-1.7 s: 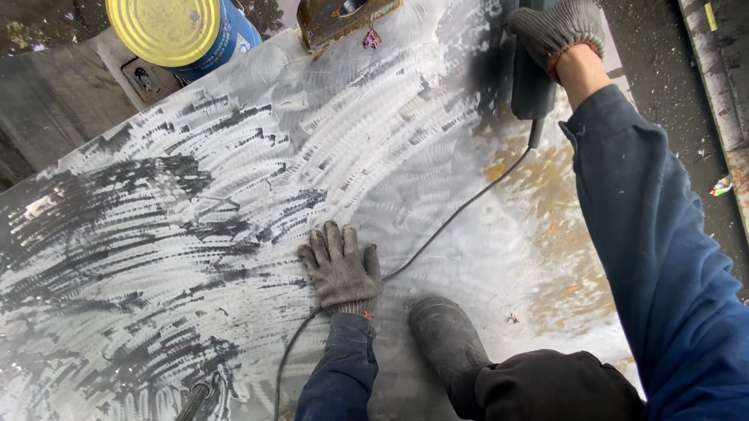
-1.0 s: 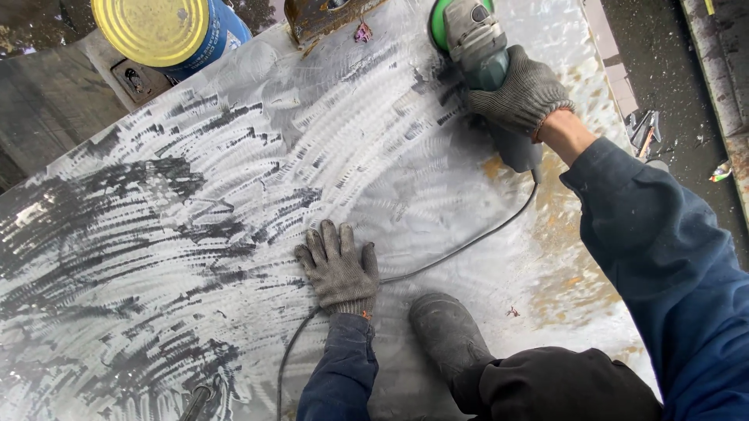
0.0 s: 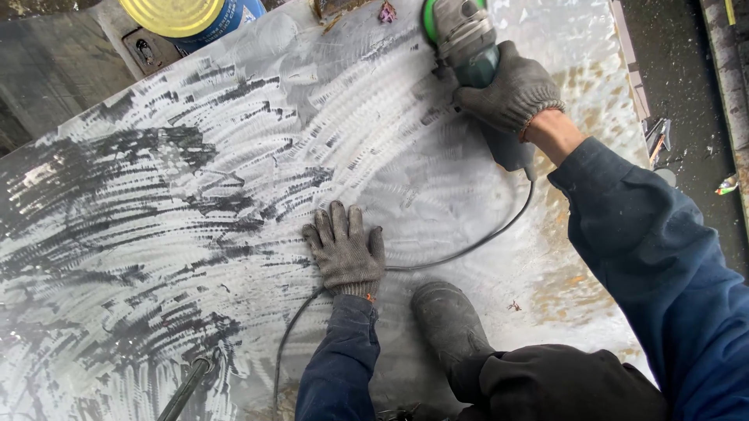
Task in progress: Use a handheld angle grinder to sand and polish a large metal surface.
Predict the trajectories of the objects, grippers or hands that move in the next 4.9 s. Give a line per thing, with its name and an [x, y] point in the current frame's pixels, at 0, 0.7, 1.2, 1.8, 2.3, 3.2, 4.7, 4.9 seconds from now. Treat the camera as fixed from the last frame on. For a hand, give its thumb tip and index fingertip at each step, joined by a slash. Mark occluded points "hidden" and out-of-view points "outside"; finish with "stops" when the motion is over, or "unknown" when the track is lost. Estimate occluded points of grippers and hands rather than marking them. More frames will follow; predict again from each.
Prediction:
angle grinder with green disc: [479, 68] [537, 81] [399, 189] [399, 190] [629, 111] [561, 129] [650, 111] [633, 83]
left hand: [378, 230]/[354, 208] [375, 228]/[349, 205] [373, 245]/[349, 219] [371, 266]/[350, 243] [374, 279]/[353, 257] [385, 292]/[353, 264] [383, 288]/[357, 262] [383, 285]/[357, 262]
right hand: [464, 98]/[505, 59] [508, 106]/[553, 87] [396, 221]/[409, 179] [394, 222]/[417, 179] [592, 120]/[645, 121] [538, 150]/[575, 132] [624, 110]/[630, 117] [611, 81]/[620, 91]

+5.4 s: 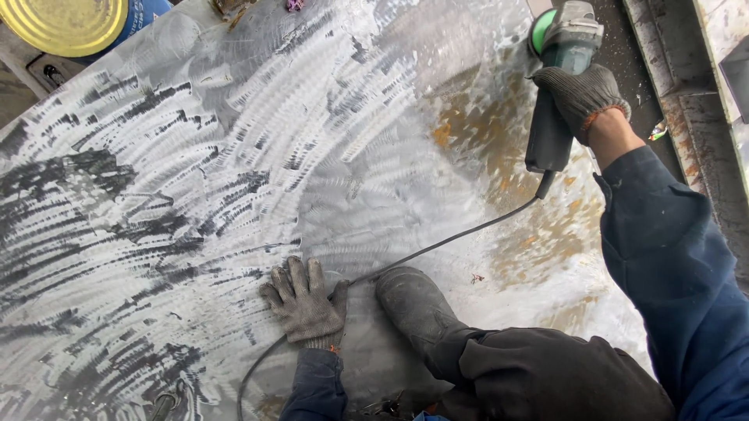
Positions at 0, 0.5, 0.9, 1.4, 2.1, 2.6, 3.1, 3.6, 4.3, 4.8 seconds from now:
angle grinder with green disc: [565, 66] [553, 27] [571, 88] [571, 84] [570, 84] [468, 142] [462, 152] [555, 96] [559, 100] [520, 142]
right hand: [539, 75]/[565, 80] [523, 43]/[548, 47] [543, 100]/[574, 100] [541, 100]/[583, 94] [538, 99]/[590, 88] [453, 167]/[487, 129] [447, 179]/[480, 144] [527, 114]/[570, 103] [524, 112]/[573, 101] [501, 165]/[539, 140]

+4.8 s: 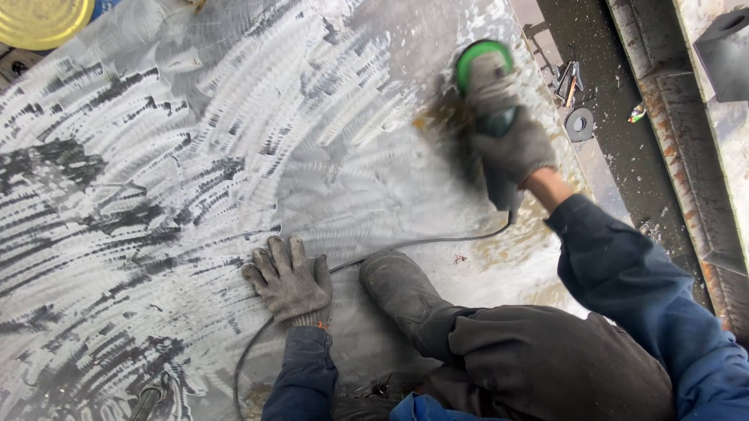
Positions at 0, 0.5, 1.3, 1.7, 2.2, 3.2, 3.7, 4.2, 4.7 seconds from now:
angle grinder with green disc: [495, 119] [442, 122] [525, 42] [526, 39] [519, 31] [364, 185] [430, 127] [379, 149] [309, 223]
left hand: [324, 257]/[294, 239] [323, 257]/[293, 240] [323, 254]/[294, 238] [323, 255]/[294, 238] [324, 252]/[292, 236] [323, 262]/[294, 240] [349, 314]/[329, 276] outside/[241, 384] [346, 358]/[322, 327]
right hand: [477, 143]/[513, 117] [428, 148]/[460, 106] [492, 57]/[551, 41] [496, 55]/[548, 33] [494, 45]/[540, 31] [366, 209]/[376, 170] [411, 151]/[451, 120] [367, 180]/[401, 146] [315, 248]/[333, 204]

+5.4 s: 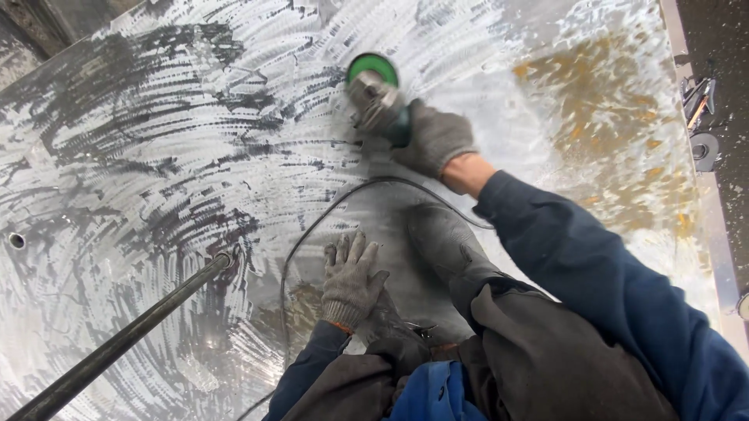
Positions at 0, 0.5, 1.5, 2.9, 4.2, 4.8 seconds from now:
angle grinder with green disc: [397, 125] [510, 59] [395, 162] [454, 127] [655, 99] [663, 92]
left hand: [388, 276]/[372, 243] [381, 271]/[369, 243] [378, 273]/[369, 247] [379, 270]/[369, 245] stops
right hand: [396, 156]/[419, 124] [485, 85]/[531, 60] [397, 182]/[419, 146] [442, 157]/[478, 119] [623, 115]/[668, 116] [627, 102]/[679, 105]

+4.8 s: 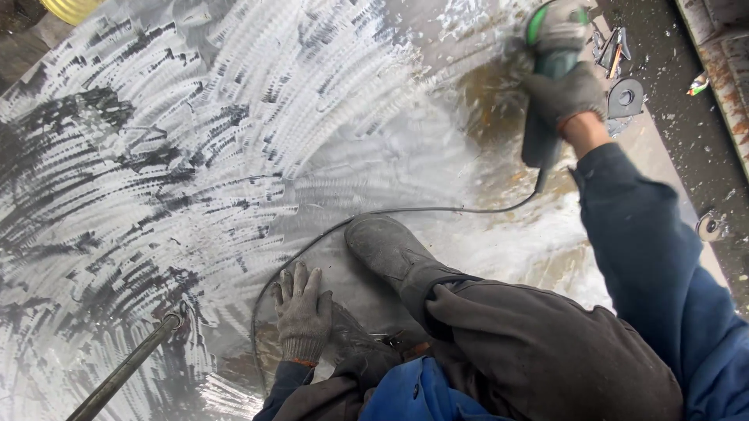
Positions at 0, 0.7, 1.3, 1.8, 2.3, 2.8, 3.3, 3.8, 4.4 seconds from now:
angle grinder with green disc: [552, 67] [528, 79] [486, 83] [462, 89] [473, 68] [531, 39] [493, 63] [520, 73] [531, 41]
right hand: [523, 82]/[571, 75] [496, 100]/[536, 83] [460, 106]/[494, 85] [442, 117]/[477, 93] [452, 93]/[499, 69] [503, 63]/[544, 43] [473, 90]/[512, 65] [497, 98]/[541, 77] [503, 63]/[549, 51]

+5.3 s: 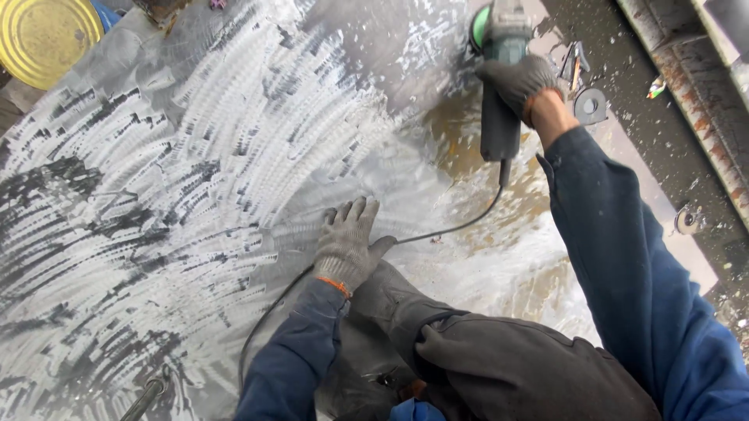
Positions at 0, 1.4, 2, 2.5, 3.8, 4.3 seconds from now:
angle grinder with green disc: [504, 58] [543, 103] [494, 129] [524, 104] [509, 106] [427, 152]
left hand: [393, 242]/[371, 200] [405, 240]/[381, 195] [405, 232]/[381, 196] [395, 236]/[372, 212] [384, 234]/[364, 217] [382, 237]/[364, 218]
right hand: [479, 73]/[505, 74] [519, 119]/[552, 115] [472, 149]/[513, 130] [492, 124]/[543, 111] [477, 131]/[516, 116] [418, 176]/[443, 144]

